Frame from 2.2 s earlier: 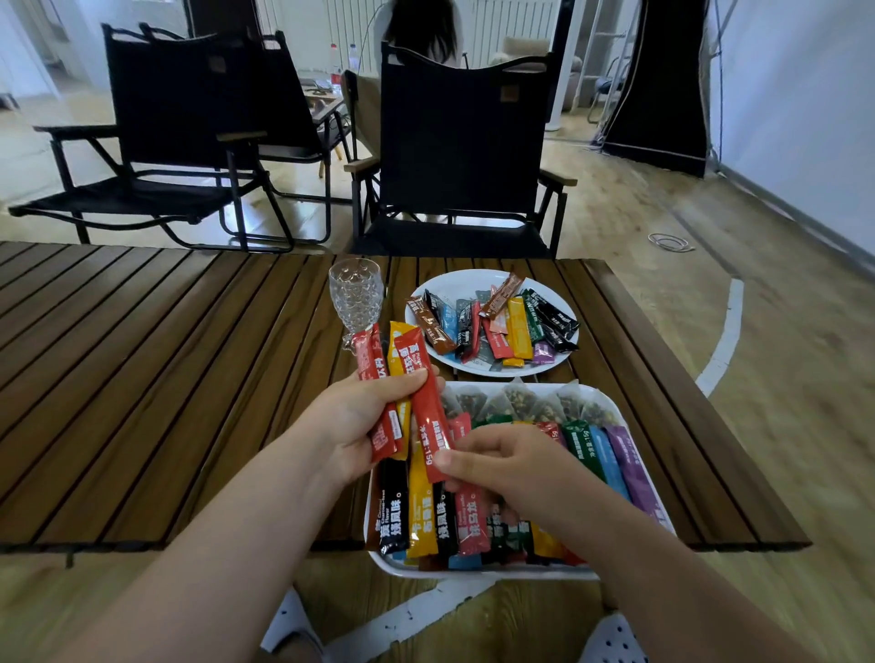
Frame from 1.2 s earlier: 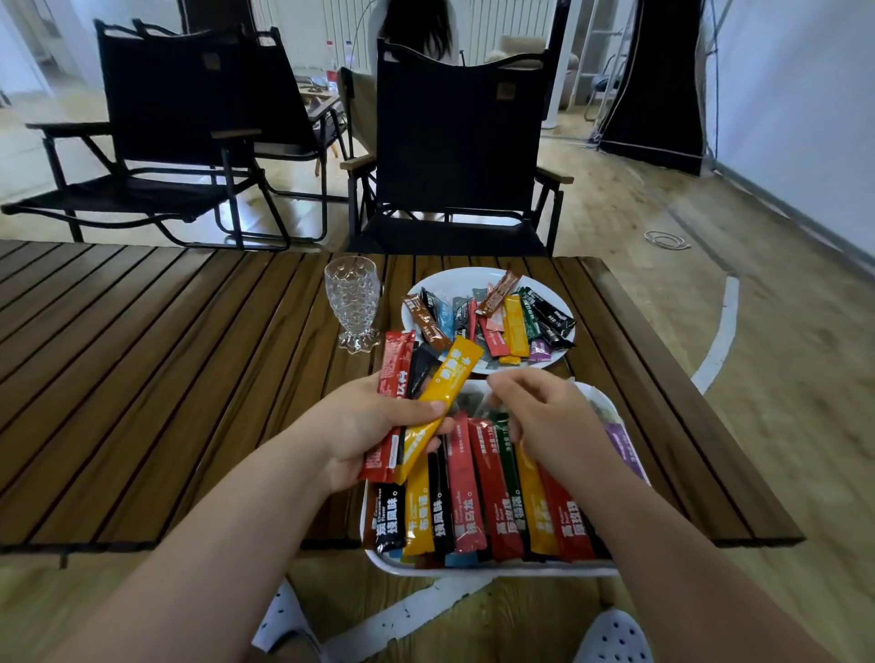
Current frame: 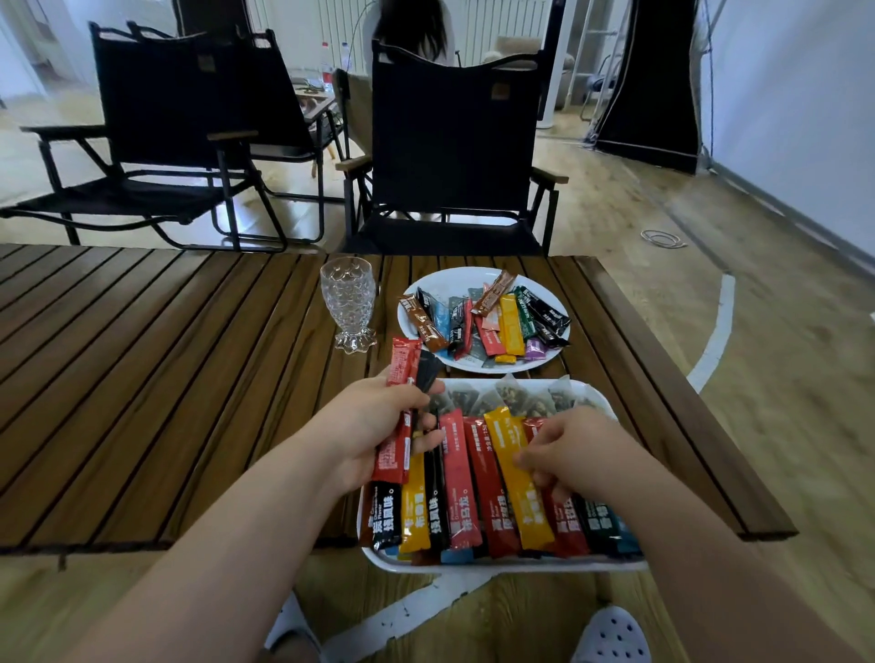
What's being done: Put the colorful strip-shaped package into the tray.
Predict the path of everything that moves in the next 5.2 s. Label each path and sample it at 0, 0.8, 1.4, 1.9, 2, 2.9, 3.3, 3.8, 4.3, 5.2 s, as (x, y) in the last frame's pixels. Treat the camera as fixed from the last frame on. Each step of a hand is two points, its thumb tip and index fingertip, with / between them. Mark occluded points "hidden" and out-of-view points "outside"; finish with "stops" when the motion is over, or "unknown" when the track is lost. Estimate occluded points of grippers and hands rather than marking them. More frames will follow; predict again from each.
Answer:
slim charcoal stick packet: (428, 373) (533, 374) (541, 468) stops
slim charcoal stick packet: hidden (438, 405) (452, 419) (552, 393) (568, 423) (570, 466) stops
red stick packet: (398, 410) (400, 423) (412, 425) (428, 432) (427, 434) (494, 451) (510, 463) (501, 480) (504, 486) (504, 486)
pink stick packet: (468, 327) (468, 327) (468, 327) (468, 327) (468, 327) (468, 327) (468, 327) (468, 327) (468, 327) (445, 310)
light blue stick packet: (440, 317) (440, 317) (440, 317) (440, 317) (440, 317) (440, 317) (440, 317) (440, 317) (440, 317) (434, 286)
left hand: (431, 404)/(445, 393) (443, 411)/(459, 416) (465, 426)/(466, 419) (478, 397)/(480, 425) (457, 384)/(472, 412) (505, 439)/(500, 424) (499, 455)/(494, 457) (488, 468)/(479, 451) (469, 342)/(458, 337) (447, 320)/(410, 260)
right hand: (515, 452)/(528, 463) (587, 351)/(577, 352) (547, 387)/(540, 387) (572, 357)/(562, 366) (578, 375)/(572, 390) (531, 380)/(528, 391) (539, 367)/(530, 383) (563, 363)/(553, 371) (581, 366)/(571, 372) (561, 361)/(551, 372)

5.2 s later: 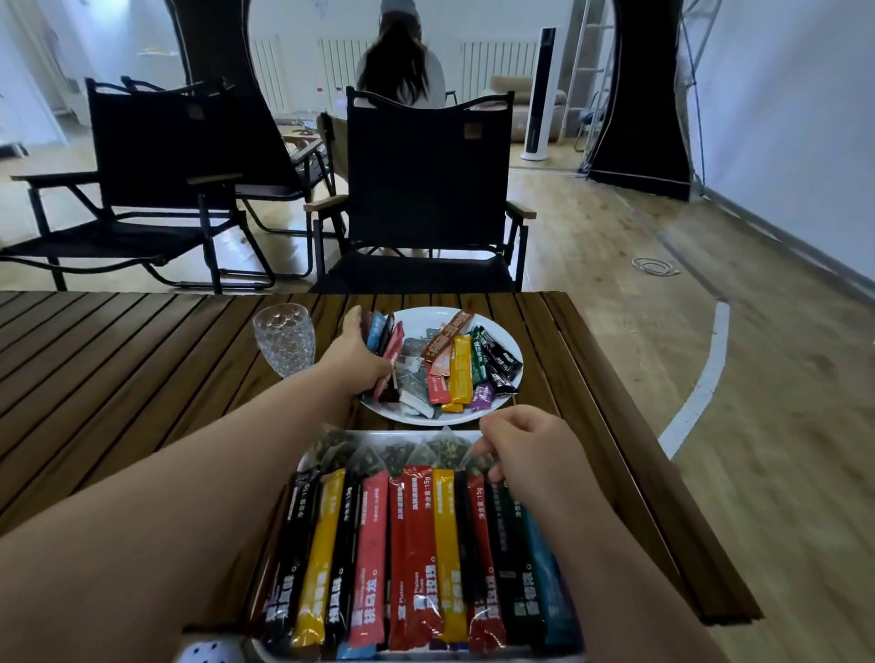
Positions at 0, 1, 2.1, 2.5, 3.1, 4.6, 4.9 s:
black stick packet: hidden (423, 476) (444, 483) (441, 585) (505, 556) (475, 615) (475, 615)
pink stick packet: (390, 355) (354, 475) (356, 457) (383, 465) (376, 493) (555, 550) (547, 551)
light blue stick packet: (376, 331) (359, 428) (353, 409) (380, 423) (375, 435) (389, 489) (373, 488)
black stick packet: hidden (331, 442) (321, 424) (350, 435) (348, 470) (366, 490) (355, 483)
left hand: (389, 367)/(353, 304) (368, 494)/(377, 430) (386, 455)/(376, 415) (411, 476)/(402, 440) (395, 455)/(412, 464) (416, 503)/(410, 480) (403, 498)/(402, 476)
right hand: (486, 419)/(473, 432) (433, 420)/(429, 423) (478, 477)/(475, 486) (422, 547)/(431, 575) (509, 527)/(518, 538) (538, 483)/(537, 505) (534, 511)/(559, 525)

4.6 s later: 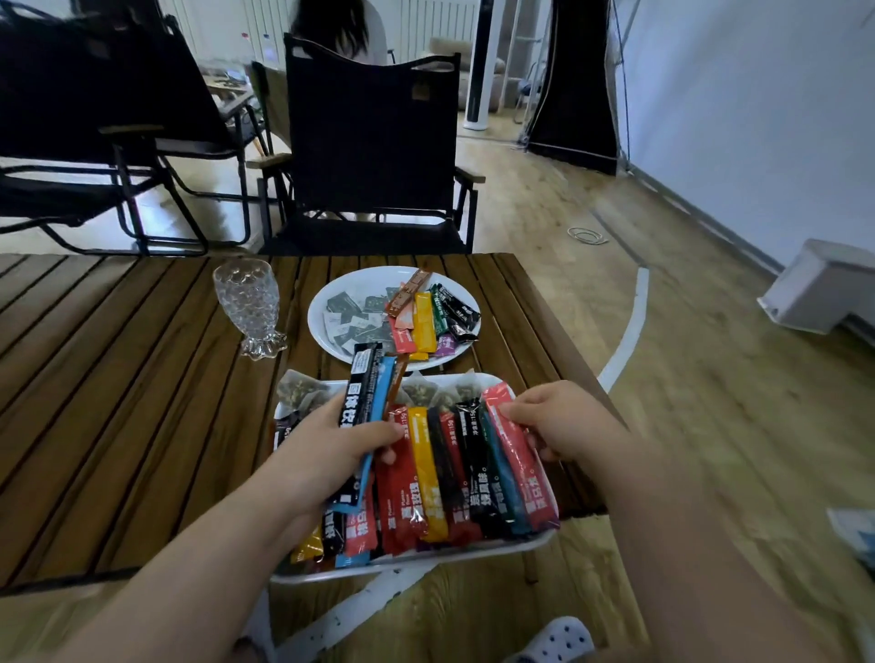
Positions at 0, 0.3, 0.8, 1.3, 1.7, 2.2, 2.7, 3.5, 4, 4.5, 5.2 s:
pink stick packet: (520, 455) (510, 459) (494, 480) stops
brown stick packet: (395, 381) (386, 380) (414, 404) (443, 387) (423, 391) (448, 429) (401, 416) (442, 476) stops
light blue stick packet: (376, 417) (362, 418) (380, 445) (358, 443) (364, 398) (352, 433) (327, 400) (354, 435) (376, 438) (428, 400) (476, 461)
black stick packet: (354, 420) (340, 409) (350, 416) (329, 417) (329, 388) (327, 408) (287, 380) (318, 415) stops
left hand: (401, 426)/(393, 410) (390, 423)/(385, 408) (411, 443)/(409, 419) (391, 416)/(403, 413) (393, 421)/(384, 399) (385, 414)/(387, 402) (360, 388)/(356, 379) (371, 408)/(392, 404) (393, 433)/(392, 404) (390, 416)/(393, 406) (353, 387)/(398, 408)
right hand: (502, 408)/(501, 427) (498, 434)/(518, 445) (440, 364)/(440, 396) (483, 316)/(476, 349) (445, 367)/(441, 379) (451, 381)/(452, 407) (419, 445)/(419, 426) (465, 458)/(492, 458) (456, 404)/(481, 434) (472, 370)/(468, 382) (471, 458)/(481, 454)

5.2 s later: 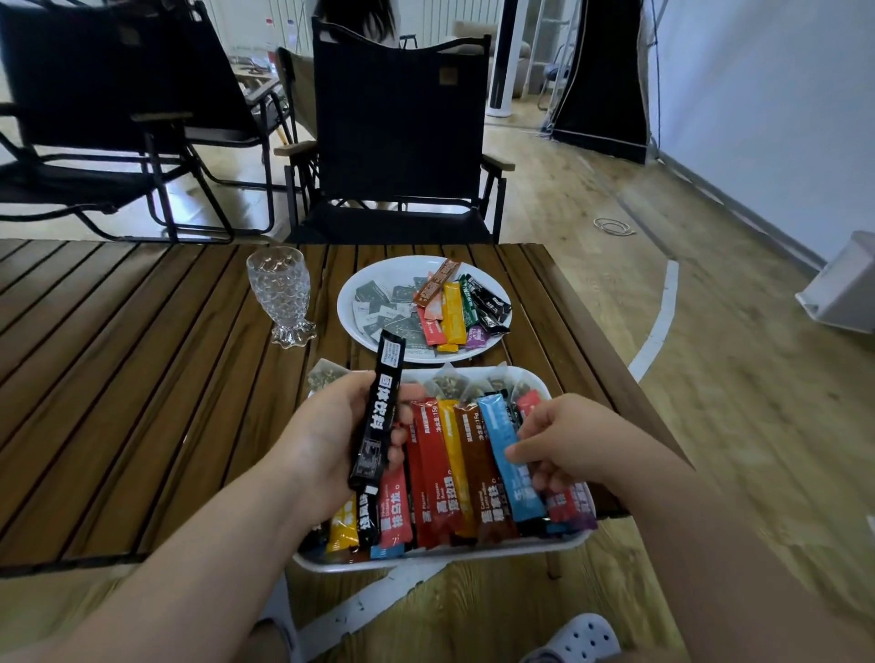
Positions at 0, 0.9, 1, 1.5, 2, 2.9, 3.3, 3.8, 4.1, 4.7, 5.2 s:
black stick packet: (377, 411) (437, 456) (433, 457) (401, 393) (401, 465) (399, 483) stops
black stick packet: (488, 299) (488, 299) (488, 299) (488, 299) (488, 299) (488, 299) (471, 283) (449, 262) (425, 288) (444, 372) (419, 348)
yellow stick packet: (454, 313) (454, 313) (454, 313) (454, 313) (454, 313) hidden hidden (448, 321) (422, 394) (367, 458) (372, 419)
black stick packet: hidden hidden hidden hidden hidden hidden hidden (423, 301) (384, 370) (352, 433) (344, 409)
pink stick packet: (432, 328) (432, 328) (432, 328) (432, 328) (432, 328) hidden hidden (436, 327) (397, 406) (367, 435) (339, 462)
bunch of green, peach, brown and yellow stick packets: (442, 297) (442, 297) (442, 297) (442, 297) (442, 297) (442, 297) (446, 270) (429, 258) (395, 292) (378, 343) (337, 327)
left hand: (389, 378)/(434, 401) (446, 424)/(451, 445) (445, 423)/(449, 444) (379, 359)/(375, 365) (410, 420)/(388, 425) (486, 283)/(432, 273) (494, 315)/(436, 260) (459, 283)/(436, 265) (439, 340)/(428, 315) (415, 419)/(414, 376) (397, 356)/(392, 347)
right hand: (507, 453)/(516, 450) (461, 363)/(471, 403) (459, 370)/(465, 403) (436, 464)/(452, 481) (492, 376)/(503, 417) (509, 372)/(509, 389) (525, 364)/(523, 380) (525, 364)/(524, 381) (504, 330)/(497, 339) (468, 329)/(460, 344) (461, 359)/(459, 343)

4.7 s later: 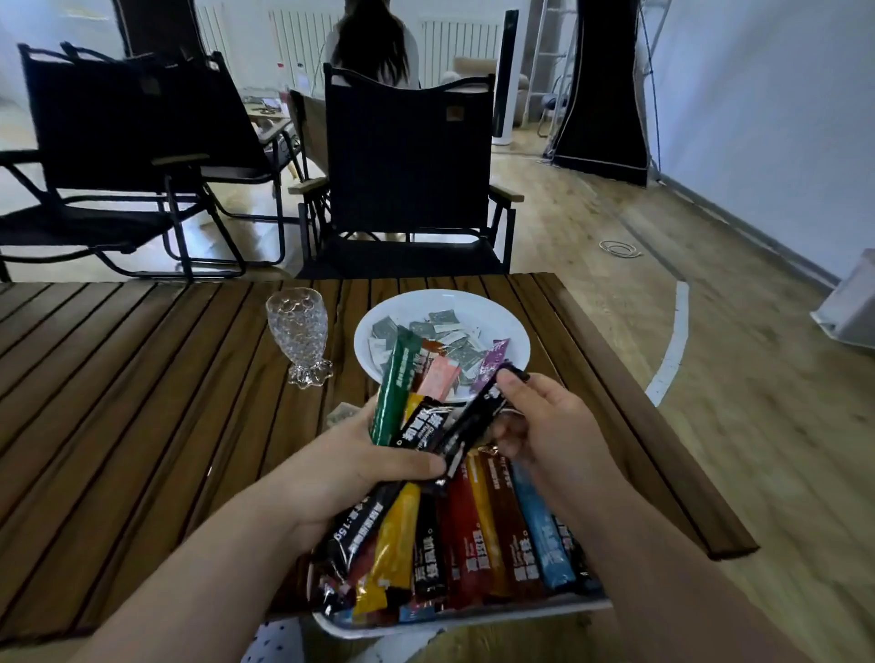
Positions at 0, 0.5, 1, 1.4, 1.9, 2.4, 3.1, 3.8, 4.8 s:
black stick packet: (473, 422) (444, 398) (450, 451) (457, 479) (486, 510) (480, 514) stops
yellow stick packet: (398, 519) (398, 476) (405, 485) (405, 489) (413, 492) (420, 473) (455, 384) (446, 412) (560, 433)
black stick packet: (380, 489) (369, 462) (379, 439) (379, 444) (382, 450) (391, 444) (371, 431) (365, 429) (362, 440)
pink stick packet: (397, 492) (369, 525) (391, 484) (391, 484) (398, 472) (397, 461) (397, 444) (384, 442) (383, 451)
bunch of green, peach, brown and yellow stick packets: (402, 390) (360, 373) (357, 372) (359, 371) (358, 375) (348, 375) (326, 381) (320, 372) (330, 375)
left hand: (445, 474)/(441, 425) (424, 407)/(416, 393) (421, 390)/(413, 401) (417, 396)/(409, 398) (421, 408)/(425, 407) (416, 392)/(410, 390) (390, 381)/(392, 377) (397, 385)/(388, 376) (397, 407)/(384, 393)
right hand: (493, 374)/(485, 389) (489, 407)/(486, 389) (470, 473)/(459, 462) (458, 487)/(464, 494) (482, 509)/(497, 511) (421, 485)/(433, 502) (501, 397)/(503, 381) (488, 424)/(488, 392) (557, 368)/(547, 393)

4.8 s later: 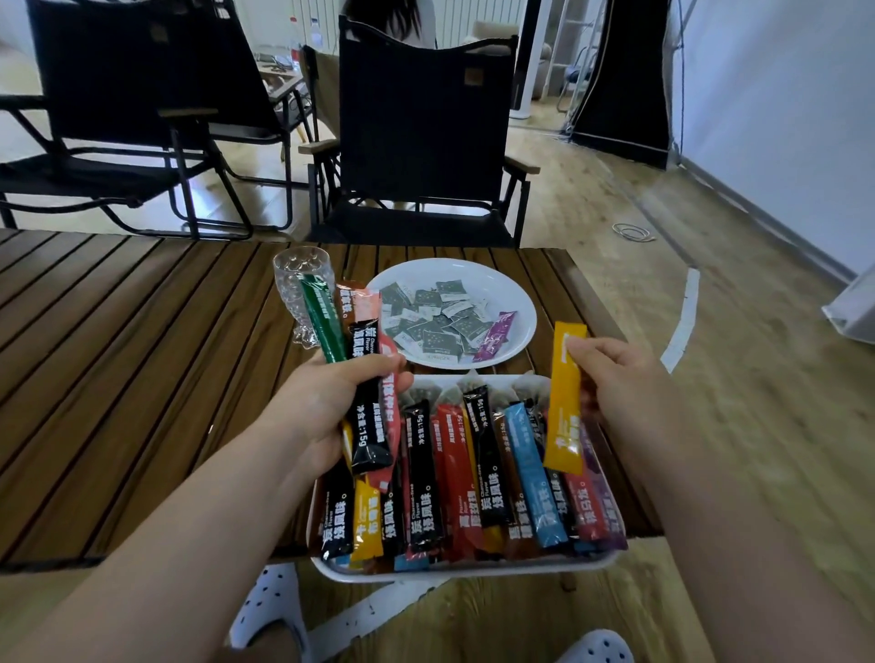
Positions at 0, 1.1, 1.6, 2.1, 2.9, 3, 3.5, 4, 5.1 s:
yellow stick packet: (566, 398) (575, 495) stops
black stick packet: (366, 396) (399, 388) (463, 335) (407, 474) (420, 479) stops
pink stick packet: (387, 407) (411, 446) (393, 417) (302, 391) (353, 442) (355, 440) (374, 441) (419, 344) (437, 411)
bunch of green, peach, brown and yellow stick packets: (336, 332) (347, 337) (365, 332) (274, 323) (364, 357) (365, 357) (380, 367) (328, 356) (358, 334)
left hand: (403, 366)/(390, 353) (417, 345)/(400, 337) (426, 356)/(413, 345) (316, 341)/(320, 335) (397, 404)/(410, 369) (394, 397)/(406, 368) (411, 408)/(418, 378) (359, 351)/(377, 354) (403, 354)/(390, 338)
right hand: (566, 337)/(554, 361) (409, 440)/(434, 465) (531, 326)/(525, 323) (397, 385)/(399, 392) (414, 358)/(412, 372) (410, 365)/(408, 375) (426, 370)/(424, 377) (499, 324)/(494, 319) (463, 445)/(460, 455)

